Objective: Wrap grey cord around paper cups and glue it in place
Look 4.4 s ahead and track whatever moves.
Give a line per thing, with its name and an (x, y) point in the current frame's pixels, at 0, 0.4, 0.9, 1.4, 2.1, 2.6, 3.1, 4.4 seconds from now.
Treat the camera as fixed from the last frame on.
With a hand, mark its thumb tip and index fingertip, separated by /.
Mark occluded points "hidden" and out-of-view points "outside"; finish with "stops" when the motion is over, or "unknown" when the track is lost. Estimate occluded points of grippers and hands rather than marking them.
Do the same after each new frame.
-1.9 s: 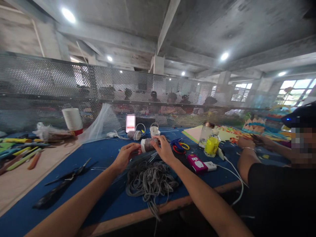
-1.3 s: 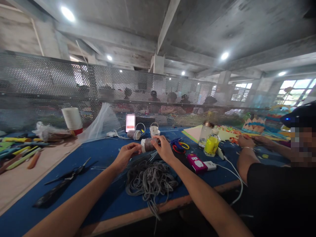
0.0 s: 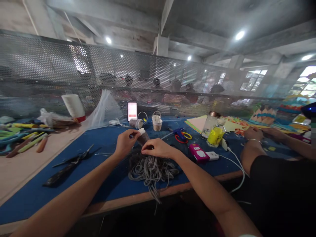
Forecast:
tangled grey cord bundle: (152, 169) (152, 170) (152, 171) (153, 168) (153, 165) (152, 164) (154, 164) (153, 161)
left hand: (139, 134)/(139, 134) (139, 133)/(141, 131) (137, 132)/(141, 129) (146, 137)/(148, 136) (145, 147)/(145, 147) (144, 148)/(146, 148) (145, 149)/(148, 147) (124, 133)/(124, 134)
right hand: (144, 152)/(142, 152) (139, 161)/(139, 156) (139, 163)/(141, 159) (147, 160)/(146, 158) (148, 140)/(148, 141) (154, 132)/(153, 135) (158, 129)/(156, 130) (156, 137)/(155, 143)

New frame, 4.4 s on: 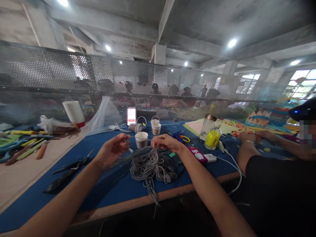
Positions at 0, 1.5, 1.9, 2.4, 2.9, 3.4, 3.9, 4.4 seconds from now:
tangled grey cord bundle: (153, 165) (155, 158) (150, 165) (150, 159) (149, 164) (151, 159) (149, 163) (146, 166)
left hand: (125, 137)/(125, 138) (122, 134)/(121, 137) (136, 145)/(139, 138) (118, 134)/(117, 134) (142, 150)/(144, 147) (113, 131)/(113, 130) (141, 150)/(140, 154) (126, 138)/(130, 134)
right hand: (155, 141)/(154, 147) (171, 120)/(167, 127) (142, 141)/(141, 145) (159, 135)/(157, 142) (144, 145)/(142, 149) (159, 136)/(156, 142) (145, 145)/(143, 148) (152, 162)/(149, 160)

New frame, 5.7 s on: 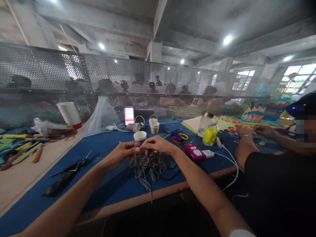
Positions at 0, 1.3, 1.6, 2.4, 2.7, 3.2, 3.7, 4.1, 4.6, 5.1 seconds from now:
tangled grey cord bundle: (148, 164) (145, 168) (143, 161) (148, 165) (145, 161) (145, 163) (150, 158) (151, 159) (147, 161) (149, 158)
left hand: (140, 150)/(141, 151) (138, 145)/(138, 149) (133, 141)/(134, 144) (144, 153)/(142, 156) (134, 143)/(128, 150) (140, 150)/(138, 151) (141, 150)/(139, 152) (145, 157)/(146, 155) (141, 147)/(138, 152) (144, 151)/(143, 152)
right hand: (143, 148)/(141, 151) (147, 162)/(146, 155) (150, 158)/(145, 152) (145, 152)/(145, 151) (151, 159)/(149, 158) (147, 156)/(146, 155) (150, 143)/(149, 146) (151, 140)/(149, 144) (144, 154)/(146, 147) (152, 140)/(150, 146)

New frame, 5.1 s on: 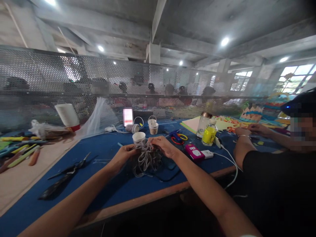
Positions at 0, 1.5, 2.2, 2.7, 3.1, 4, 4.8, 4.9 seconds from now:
left hand: (142, 151)/(141, 153) (142, 152)/(142, 151) (143, 156)/(142, 153) (139, 148)/(138, 151) (142, 151)/(142, 151) (143, 153)/(143, 151) (138, 147)/(135, 150) (137, 146)/(134, 150)
right hand: (150, 140)/(148, 147) (146, 153)/(144, 148) (147, 149)/(146, 146) (144, 152)/(143, 143) (147, 143)/(146, 142) (145, 145)/(145, 141) (153, 137)/(150, 143) (156, 134)/(153, 142)

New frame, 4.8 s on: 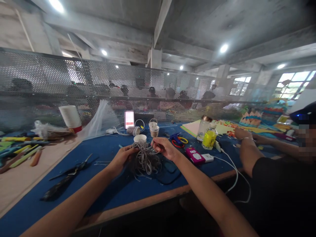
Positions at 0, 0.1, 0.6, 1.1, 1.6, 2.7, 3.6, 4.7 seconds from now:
left hand: (140, 149)/(137, 152) (139, 149)/(136, 153) (138, 147)/(133, 153) (138, 147)/(132, 152) (136, 145)/(135, 152) (137, 150)/(138, 150) (138, 153)/(143, 147) (137, 149)/(141, 146)
right hand: (155, 139)/(152, 146) (158, 136)/(154, 144) (148, 147)/(148, 146) (162, 132)/(158, 135) (164, 133)/(165, 141) (157, 136)/(154, 141) (149, 145)/(149, 147) (142, 162)/(141, 153)

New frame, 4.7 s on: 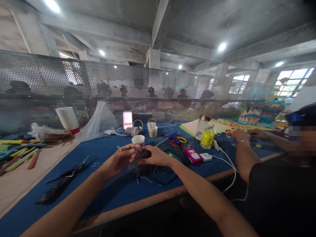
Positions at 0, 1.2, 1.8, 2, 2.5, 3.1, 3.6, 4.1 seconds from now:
tangled grey cord bundle: (145, 163) (148, 167) (147, 168) (147, 168) (148, 170) (151, 163) (150, 168) (151, 164)
left hand: (134, 150)/(139, 147) (140, 152)/(139, 155) (131, 144)/(134, 145) (145, 156)/(146, 151) (131, 145)/(133, 141) (129, 144)/(129, 148) (139, 154)/(140, 159) (137, 152)/(139, 148)
right hand: (140, 163)/(138, 154) (144, 154)/(149, 160) (146, 147)/(148, 159) (144, 149)/(146, 155) (143, 164)/(140, 167) (162, 132)/(158, 140) (143, 160)/(137, 151) (154, 138)/(152, 142)

